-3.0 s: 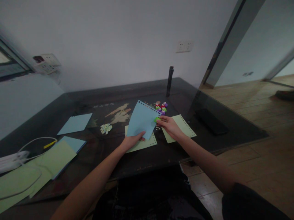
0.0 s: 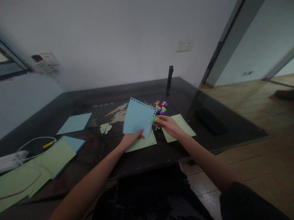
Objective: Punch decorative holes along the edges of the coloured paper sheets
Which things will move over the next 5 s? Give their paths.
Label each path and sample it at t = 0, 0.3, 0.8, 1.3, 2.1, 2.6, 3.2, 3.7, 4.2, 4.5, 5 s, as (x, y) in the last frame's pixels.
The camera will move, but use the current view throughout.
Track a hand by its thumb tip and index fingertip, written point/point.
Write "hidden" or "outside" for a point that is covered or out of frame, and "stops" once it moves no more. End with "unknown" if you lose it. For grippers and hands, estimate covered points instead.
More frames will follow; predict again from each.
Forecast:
blue paper sheet with punched edges: hidden (139, 117) (138, 117) (138, 117) (136, 114) (142, 116) (143, 117) (143, 117) (147, 120) (150, 116) (176, 119)
small green craft punch: (156, 119) (157, 120) (157, 120) (158, 118) (168, 107) (170, 106) (169, 107) hidden hidden hidden (169, 108)
right hand: (156, 120)/(154, 118) (158, 116)/(155, 120) (156, 120)/(156, 120) (157, 119)/(157, 117) (166, 108)/(167, 105) (167, 107)/(168, 107) (167, 107)/(169, 107) (157, 105)/(157, 108) (156, 109)/(156, 108) (160, 107)/(161, 105) (181, 113)/(183, 110)

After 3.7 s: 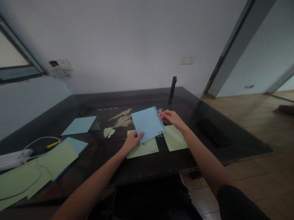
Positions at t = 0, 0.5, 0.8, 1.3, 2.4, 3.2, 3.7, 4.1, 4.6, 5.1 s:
blue paper sheet with punched edges: (148, 124) (151, 127) (156, 124) (180, 128) (179, 136) stops
left hand: (145, 133)/(144, 137) (148, 135)/(146, 139) (148, 133)/(148, 141) (157, 129)/(159, 127) (163, 135)/(165, 131) (165, 137)/(166, 132) (165, 137)/(166, 132) (166, 138)/(167, 132) (166, 137)/(168, 132) (162, 134)/(165, 133)
right hand: (161, 113)/(160, 116) (160, 117)/(159, 116) (163, 115)/(164, 113) (184, 122)/(186, 119) (183, 128)/(183, 124) (183, 125)/(184, 123) (184, 125)/(182, 122) (182, 126)/(180, 123) (182, 126)/(180, 123) (183, 122)/(182, 120)

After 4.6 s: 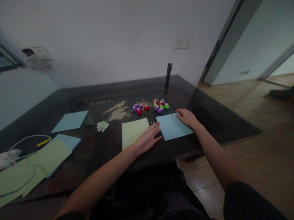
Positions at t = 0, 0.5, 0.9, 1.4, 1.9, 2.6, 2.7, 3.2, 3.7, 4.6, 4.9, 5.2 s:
light green paper sheet with punched edges: (136, 132) (136, 132) (136, 132) (136, 132) (135, 133) (134, 116) (134, 116) (135, 115) (141, 105) (158, 100) stops
left hand: (161, 127)/(162, 122) (155, 125)/(159, 123) (125, 125)/(126, 119) (129, 131)/(127, 122) (129, 131)/(127, 122) (128, 122)/(128, 124) (127, 121)/(128, 123) (127, 120)/(129, 122) (125, 116)/(128, 119) (134, 106)/(134, 103) (136, 106)/(135, 106) (136, 108)/(135, 106)
right hand: (177, 115)/(176, 112) (178, 112)/(177, 109) (149, 119)/(148, 115) (142, 126)/(142, 118) (144, 123)/(144, 120) (146, 112)/(146, 112) (145, 116)/(145, 116) (144, 119)/(146, 120) (150, 111)/(150, 111) (162, 108)/(162, 107) stops

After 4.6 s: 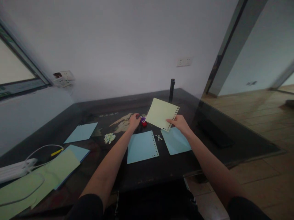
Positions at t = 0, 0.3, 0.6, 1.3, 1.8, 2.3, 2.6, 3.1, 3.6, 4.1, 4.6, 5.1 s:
light green paper sheet with punched edges: (162, 114) (161, 114) (161, 115) (164, 111) (163, 111) (161, 112) (161, 111) (159, 112) (158, 112) (158, 112) (156, 114) (153, 117)
small purple craft punch: (138, 117) (139, 118) (140, 119) (137, 114) (153, 129) (151, 130) (153, 132) stops
left hand: (140, 118)/(140, 115) (142, 119)/(141, 118) (142, 120)/(141, 118) (140, 116)/(137, 112) (156, 133)/(155, 125) (155, 133)/(151, 127) (157, 135)/(154, 128) (157, 134)/(155, 129) (157, 134)/(153, 131) (157, 133)/(153, 131) (158, 133)/(157, 133) (157, 132)/(155, 133)
right hand: (166, 121)/(166, 119) (166, 121)/(165, 120) (166, 121)/(165, 120) (168, 118)/(168, 118) (166, 119)/(166, 118) (162, 124)/(163, 121) (162, 123)/(162, 121) (160, 125)/(160, 123) (159, 125)/(160, 124) (159, 126)/(160, 124) (158, 126)/(159, 125) (157, 128)/(158, 128)

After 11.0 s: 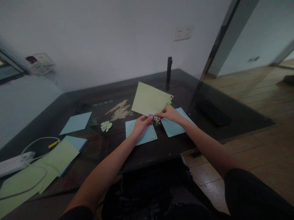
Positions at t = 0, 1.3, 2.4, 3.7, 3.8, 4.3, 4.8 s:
light green paper sheet with punched edges: (151, 100) (151, 100) (151, 100) (157, 94) (157, 94) (158, 91) (179, 75)
small purple craft punch: (151, 117) (151, 117) (151, 117) (154, 122) (154, 122) (152, 116) (155, 115)
left hand: (153, 117)/(152, 118) (153, 116)/(152, 118) (153, 116)/(154, 117) (154, 127)/(159, 115) (154, 127)/(159, 115) (154, 119)/(153, 114) (157, 115)/(157, 113)
right hand: (155, 115)/(156, 114) (155, 116)/(156, 115) (155, 115)/(156, 115) (159, 109)/(159, 110) (159, 109)/(159, 110) (161, 105)/(161, 106) (176, 94)/(176, 97)

